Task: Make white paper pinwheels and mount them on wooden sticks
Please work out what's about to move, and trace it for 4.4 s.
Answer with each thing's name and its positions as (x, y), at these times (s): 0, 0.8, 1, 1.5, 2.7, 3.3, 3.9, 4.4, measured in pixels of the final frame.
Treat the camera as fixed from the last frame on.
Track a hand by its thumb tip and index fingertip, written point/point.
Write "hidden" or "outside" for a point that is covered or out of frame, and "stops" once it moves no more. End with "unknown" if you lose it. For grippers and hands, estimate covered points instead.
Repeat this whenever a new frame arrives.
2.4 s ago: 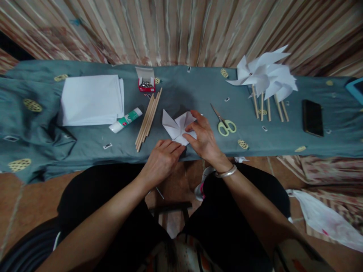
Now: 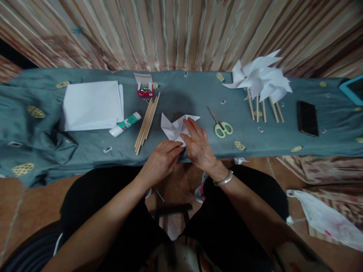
white paper pinwheel: (180, 132) (177, 131) (179, 135) (182, 146) (183, 135) (183, 136) (182, 135) (171, 129)
left hand: (179, 154)/(185, 149) (158, 159)/(155, 150) (156, 151)/(161, 152) (181, 140)/(185, 142) (187, 138)/(182, 131) (189, 140)/(184, 131) (186, 135)/(179, 126) (174, 133)/(166, 124)
right hand: (185, 140)/(178, 138) (185, 141)/(178, 139) (188, 141)/(179, 139) (197, 150)/(183, 144) (197, 145)/(194, 144) (195, 141)/(194, 144) (194, 144)/(193, 145) (216, 125)/(212, 125)

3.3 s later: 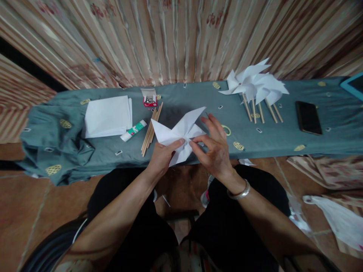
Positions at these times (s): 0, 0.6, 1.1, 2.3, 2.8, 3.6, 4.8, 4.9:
white paper pinwheel: (182, 138) (181, 137) (171, 132) (172, 133) (171, 134) (85, 106) (72, 106) (72, 106)
left hand: (187, 140)/(183, 133) (184, 137)/(179, 129) (174, 135)/(167, 128) (174, 133)/(167, 128) (175, 135)/(167, 132) (89, 107)/(83, 104) (71, 105)/(68, 102) (70, 106)/(67, 101)
right hand: (192, 142)/(192, 144) (191, 143)/(191, 145) (209, 126)/(207, 127) (175, 134)/(175, 133) (173, 136)/(174, 136) (167, 121)/(168, 124) (148, 99)/(150, 98) (146, 98)/(149, 100)

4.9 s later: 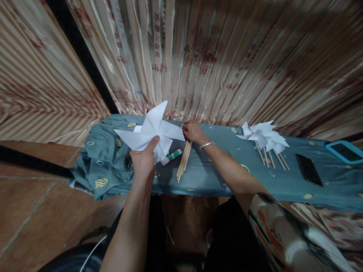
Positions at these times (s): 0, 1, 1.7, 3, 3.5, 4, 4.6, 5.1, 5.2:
white paper pinwheel: (155, 135) (158, 134) (198, 133) (222, 144) (223, 146) stops
metal thumbtack: hidden hidden hidden (244, 148) (228, 149) (228, 150) stops
left hand: (159, 137)/(149, 130) (162, 136)/(153, 130) (202, 134)/(195, 131) (224, 145)/(217, 142) (226, 148)/(220, 144) (229, 150)/(221, 145) (229, 151)/(221, 144) (229, 151)/(221, 146) (228, 152)/(222, 147)
right hand: (185, 131)/(185, 131) (184, 141)/(182, 141) (214, 153)/(209, 153) (246, 149)/(243, 149) (231, 150)/(228, 150) (230, 152)/(227, 151) stops

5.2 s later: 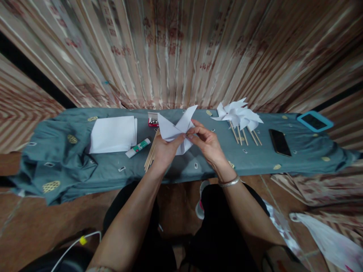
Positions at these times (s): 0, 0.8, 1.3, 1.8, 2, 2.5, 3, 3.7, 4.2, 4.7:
left hand: (185, 135)/(182, 131) (185, 136)/(180, 131) (186, 139)/(181, 133) (186, 140)/(180, 136) (184, 140)/(178, 138) (182, 139)/(176, 137) (181, 139)/(177, 139) stops
right hand: (187, 136)/(188, 135) (186, 136)/(191, 121) (188, 138)/(192, 119) (188, 140)/(192, 120) (187, 139)/(192, 121) (184, 138)/(189, 124) (183, 139)/(188, 125) (183, 139)/(187, 126) (183, 138)/(187, 129) (182, 139)/(186, 131)

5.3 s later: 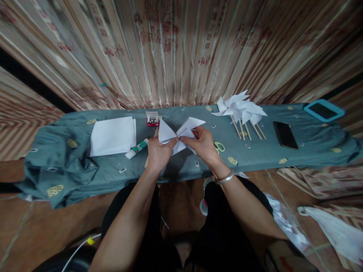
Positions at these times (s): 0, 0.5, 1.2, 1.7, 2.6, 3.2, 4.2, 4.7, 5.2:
white paper pinwheel: (178, 136) (177, 137) (178, 137) (178, 138) (178, 137) (177, 139) (174, 147) (174, 152) (184, 166)
metal thumbtack: (179, 137) (178, 137) (178, 138) (178, 139) (179, 139) (178, 140) (175, 148) hidden hidden
left hand: (178, 139)/(175, 140) (177, 139)/(174, 142) (177, 139)/(174, 142) (178, 139)/(174, 141) (178, 140)/(173, 140) (178, 142)/(173, 140) (175, 151)/(169, 146) (171, 154)/(170, 152) (160, 137)/(162, 135)
right hand: (178, 138)/(183, 130) (179, 139)/(182, 131) (179, 139)/(181, 133) (180, 139)/(181, 134) (180, 139)/(183, 134) (178, 140)/(182, 134) (177, 148)/(180, 142) (179, 152)/(181, 146) (190, 165)/(187, 161)

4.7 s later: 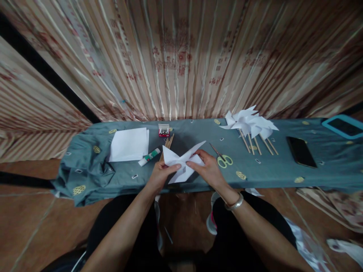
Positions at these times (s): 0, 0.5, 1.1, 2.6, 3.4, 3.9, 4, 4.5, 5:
white paper pinwheel: (183, 162) (192, 177) (194, 176) (208, 165) (209, 168) (209, 169) (208, 169) (209, 171) (203, 157)
wooden stick: hidden hidden (167, 153) (194, 158) (199, 163) (200, 165) (200, 165) (200, 165) hidden
left hand: (181, 164)/(179, 162) (170, 147)/(172, 145) (173, 142)/(173, 142) (197, 161)/(195, 159) (199, 166)/(200, 168) (200, 167)/(200, 169) (199, 167)/(200, 169) (200, 167)/(199, 169) (194, 163)/(195, 166)
right hand: (187, 163)/(190, 157) (198, 176)/(195, 172) (201, 176)/(198, 173) (222, 167)/(223, 155) (223, 170)/(224, 154) (222, 169)/(223, 154) (222, 169)/(222, 154) (222, 170)/(222, 154) (206, 157)/(209, 152)

